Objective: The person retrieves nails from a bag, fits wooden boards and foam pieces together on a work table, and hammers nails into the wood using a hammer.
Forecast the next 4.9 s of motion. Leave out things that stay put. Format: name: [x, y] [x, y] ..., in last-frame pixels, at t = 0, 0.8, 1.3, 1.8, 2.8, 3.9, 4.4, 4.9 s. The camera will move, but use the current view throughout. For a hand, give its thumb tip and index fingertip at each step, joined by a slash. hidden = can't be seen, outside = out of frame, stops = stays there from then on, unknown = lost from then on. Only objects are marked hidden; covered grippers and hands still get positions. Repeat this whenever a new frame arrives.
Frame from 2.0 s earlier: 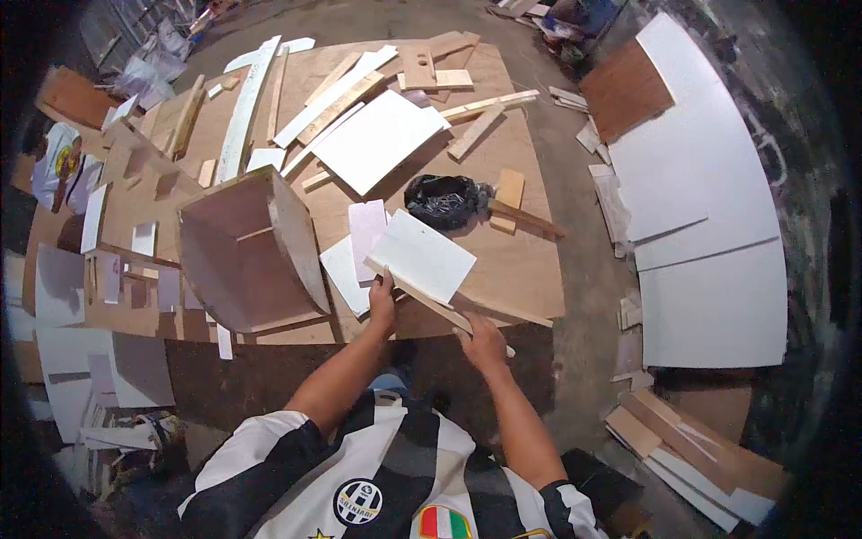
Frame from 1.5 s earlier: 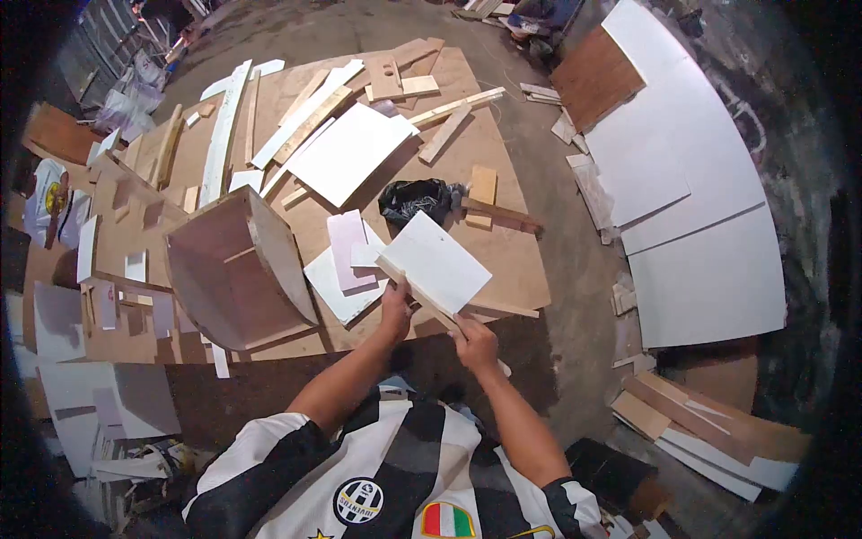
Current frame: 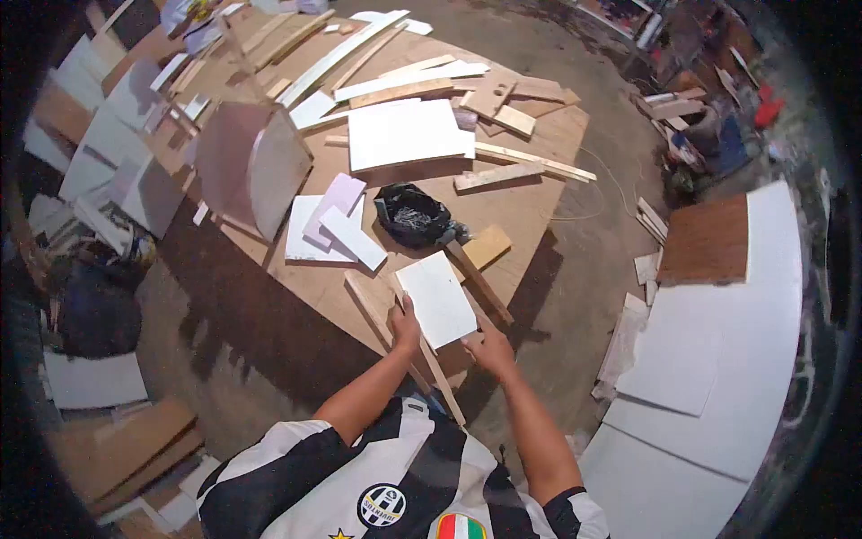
white board with attached wooden batten: [434, 302] [431, 287] [446, 255] [455, 197] [440, 166] [439, 214] [446, 305] [451, 318]
wooden-handled hammer: [475, 278] [466, 258] [459, 220] [480, 214] stops
long wooden strip with white face: [401, 100] [401, 100] [401, 100] [401, 100] [369, 83] [452, 147] [481, 246] [442, 265]
short yellowish wood block: [481, 251] [481, 251] [481, 251] [481, 251] [481, 251] [481, 251] [481, 251] [466, 259]
left hand: [402, 295]/[408, 296] [404, 291]/[407, 300] [418, 262]/[421, 269] [430, 197]/[427, 207] [422, 168]/[421, 179] [420, 215]/[420, 230] [424, 306]/[422, 317] [430, 320]/[425, 332]
right hand: [463, 340]/[474, 317] [503, 288]/[490, 269] [507, 232]/[491, 216] [483, 170]/[482, 166] [401, 106]/[402, 102] [520, 179]/[513, 173] [538, 235]/[537, 226] [489, 256]/[480, 226]

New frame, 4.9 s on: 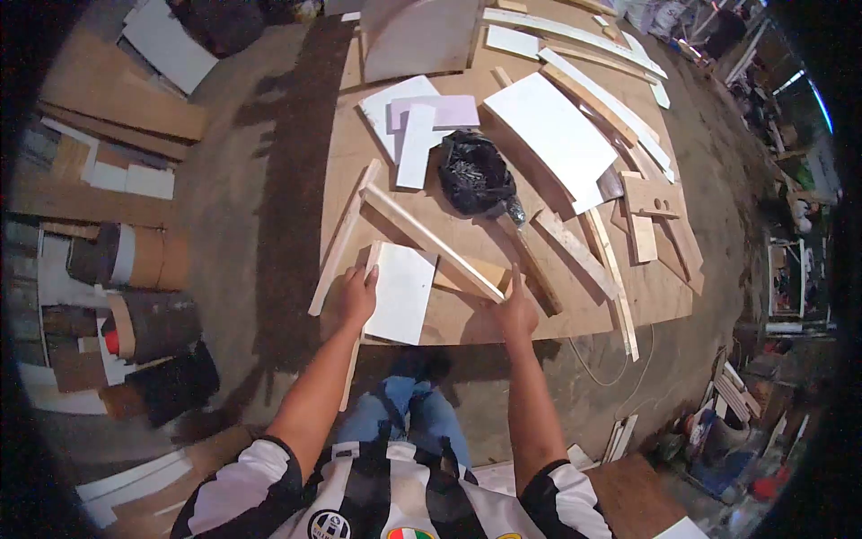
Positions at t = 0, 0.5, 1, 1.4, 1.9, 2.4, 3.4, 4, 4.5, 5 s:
white board with attached wooden batten: [396, 294] [414, 289] [422, 275] [419, 274] [419, 274] [418, 275] [433, 253] [422, 268] [422, 268] [414, 270]
long wooden strip with white face: [435, 244] [550, 206] [477, 254] [485, 260] [490, 272] [488, 260] [520, 276] [528, 336] [509, 270] [496, 263]
short yellowish wood block: [471, 276] [565, 251] [575, 249] stops
left hand: [378, 272]/[367, 275] [393, 265]/[381, 266] [410, 241]/[398, 228] [406, 238]/[395, 225] [406, 242]/[399, 221] [407, 239]/[398, 220] [442, 271]/[441, 237] [430, 346]/[416, 356] [458, 356]/[461, 344] [403, 225]/[400, 218]
right hand: [488, 298]/[515, 271] [562, 277]/[596, 274] [519, 320]/[532, 310] [482, 275]/[495, 257] [485, 279]/[484, 262] [485, 275]/[479, 256] [478, 282]/[472, 263] [573, 325]/[573, 314] [516, 268]/[530, 257] [448, 255]/[450, 238]

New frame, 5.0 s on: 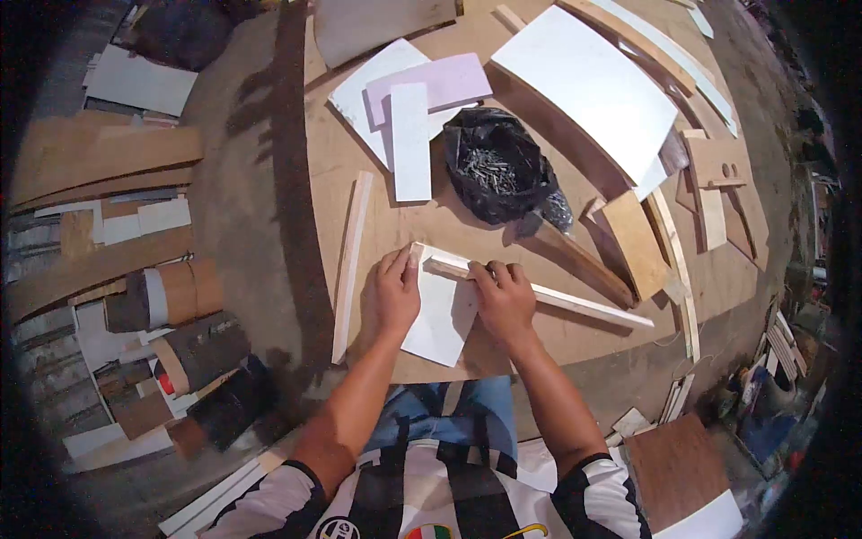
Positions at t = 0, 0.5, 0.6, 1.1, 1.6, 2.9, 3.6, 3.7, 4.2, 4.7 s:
long wooden strip with white face: [539, 292] [522, 277] [522, 277] [520, 267] [522, 266] [529, 281] [523, 305] [525, 308] [530, 314] [529, 316]
right hand: [477, 286]/[476, 265] [471, 280]/[465, 255] [470, 280]/[465, 255] [468, 278]/[463, 254] [465, 275]/[462, 252] [495, 286]/[496, 267] [494, 284]/[495, 272] stops

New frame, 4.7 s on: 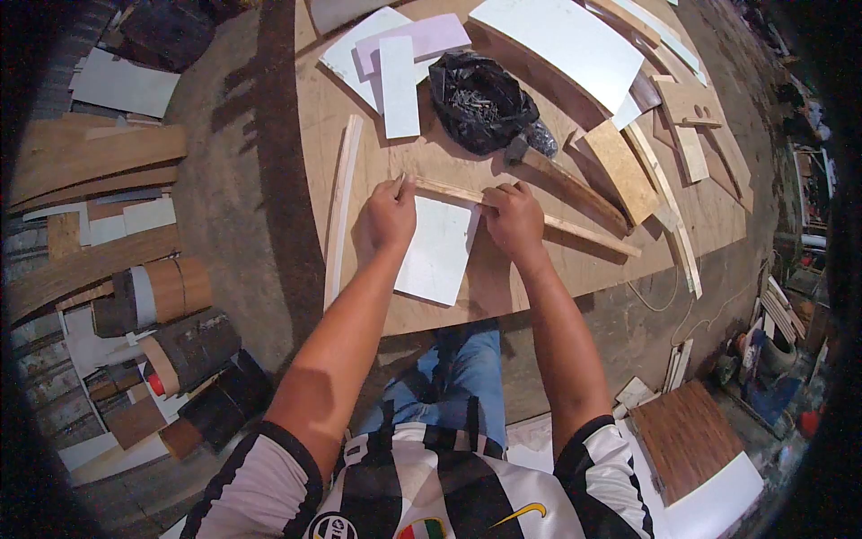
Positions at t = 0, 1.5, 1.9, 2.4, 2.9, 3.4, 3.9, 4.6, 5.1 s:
white board with attached wooden batten: [432, 251] [433, 248] [433, 247] [430, 245] [431, 262] [397, 258] [402, 262] [440, 173] [421, 197]
long wooden strip with white face: [528, 216] [528, 217] [529, 215] [530, 217] [535, 238] [562, 234] stops
left hand: [416, 178]/[403, 186] [398, 178]/[398, 193] [397, 176]/[399, 192] [404, 239]/[385, 238] [406, 257]/[390, 251] [367, 273]/[369, 268] [368, 277]/[365, 266] [410, 255]/[406, 254] [342, 283]/[334, 273]
right hand: [485, 206]/[488, 199] [486, 204]/[484, 194] [485, 204]/[483, 194] [485, 208]/[483, 193] [492, 229]/[494, 211] [530, 215]/[537, 194] [425, 281]/[430, 262] [480, 151]/[477, 162] [457, 172]/[458, 176]

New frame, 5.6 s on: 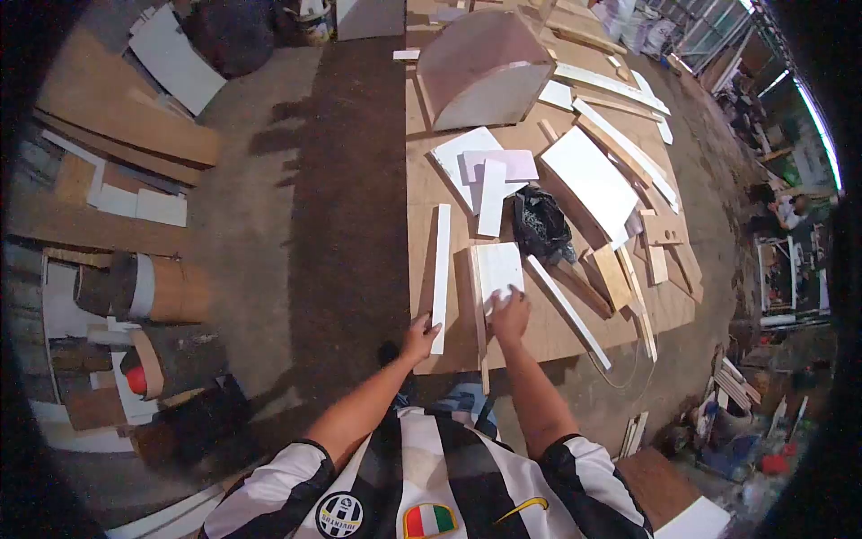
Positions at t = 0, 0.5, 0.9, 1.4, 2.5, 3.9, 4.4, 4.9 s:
white board with attached wooden batten: [496, 275] [501, 285] [489, 282] [452, 274] [354, 282] [435, 188] [472, 189] [455, 180]
left hand: [439, 326]/[431, 314] [445, 330]/[436, 320] [432, 279]/[433, 281] [429, 289]/[429, 286] [335, 281]/[346, 275] [401, 183]/[404, 180] [446, 194]/[450, 187] [443, 192]/[437, 201]
right hand: [497, 295]/[513, 288] [486, 342]/[493, 336] [502, 348]/[504, 331] [472, 340]/[478, 322] [386, 322]/[396, 315] [422, 221]/[431, 222] [466, 215]/[483, 219] [439, 194]/[464, 192]

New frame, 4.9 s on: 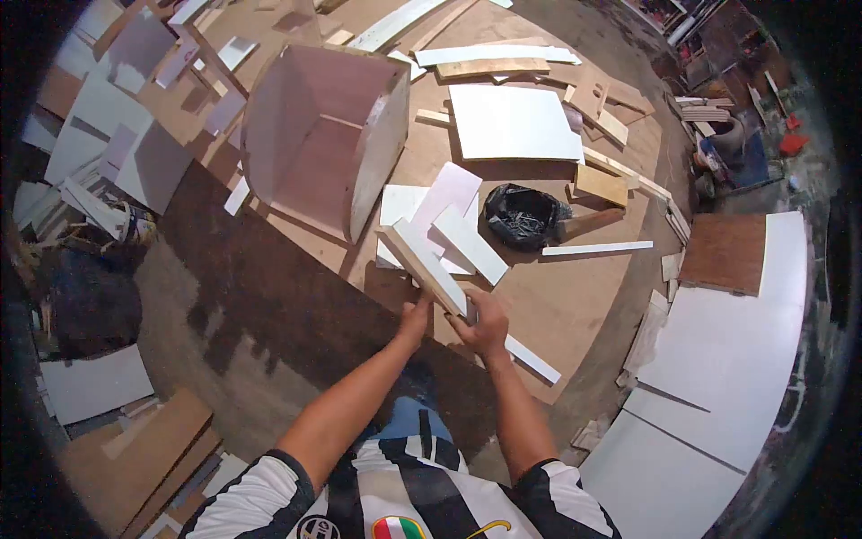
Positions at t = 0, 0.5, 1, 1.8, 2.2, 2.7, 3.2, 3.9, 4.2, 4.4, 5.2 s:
white board with attached wooden batten: [426, 267] [407, 270] [411, 277] [485, 279] [505, 296] [505, 296] [505, 296] [524, 291] [522, 290] [529, 286] [529, 286]
small narrow white plank: [470, 245] [462, 239] [480, 270] [525, 259] [525, 266] [520, 271] [533, 265] [556, 280] [534, 277] [518, 294] [553, 272]
pink rectangular piece: [446, 205] [446, 205] [446, 205] [446, 205] [444, 207] [436, 215] [432, 222] stops
white square board: [409, 218] [409, 218] [409, 218] [409, 218] [428, 233] [425, 232] [427, 230] stops
left hand: [431, 290]/[423, 288] [407, 297]/[399, 287] [389, 306]/[388, 292] [488, 306]/[484, 298] [442, 245]/[407, 231] [446, 258]/[404, 236] [438, 257]/[404, 241] [482, 317]/[481, 304] [477, 321]/[474, 304] [492, 297]/[479, 272] [446, 259]/[401, 231]
right hand: [449, 315]/[466, 291] [467, 261]/[488, 237] [489, 272]/[463, 281] [514, 285]/[526, 267] [533, 299]/[544, 269] [532, 296]/[541, 270] [541, 294]/[553, 269] [558, 298]/[573, 279] [549, 294]/[553, 280] [541, 291]/[538, 276] [568, 286]/[572, 274]

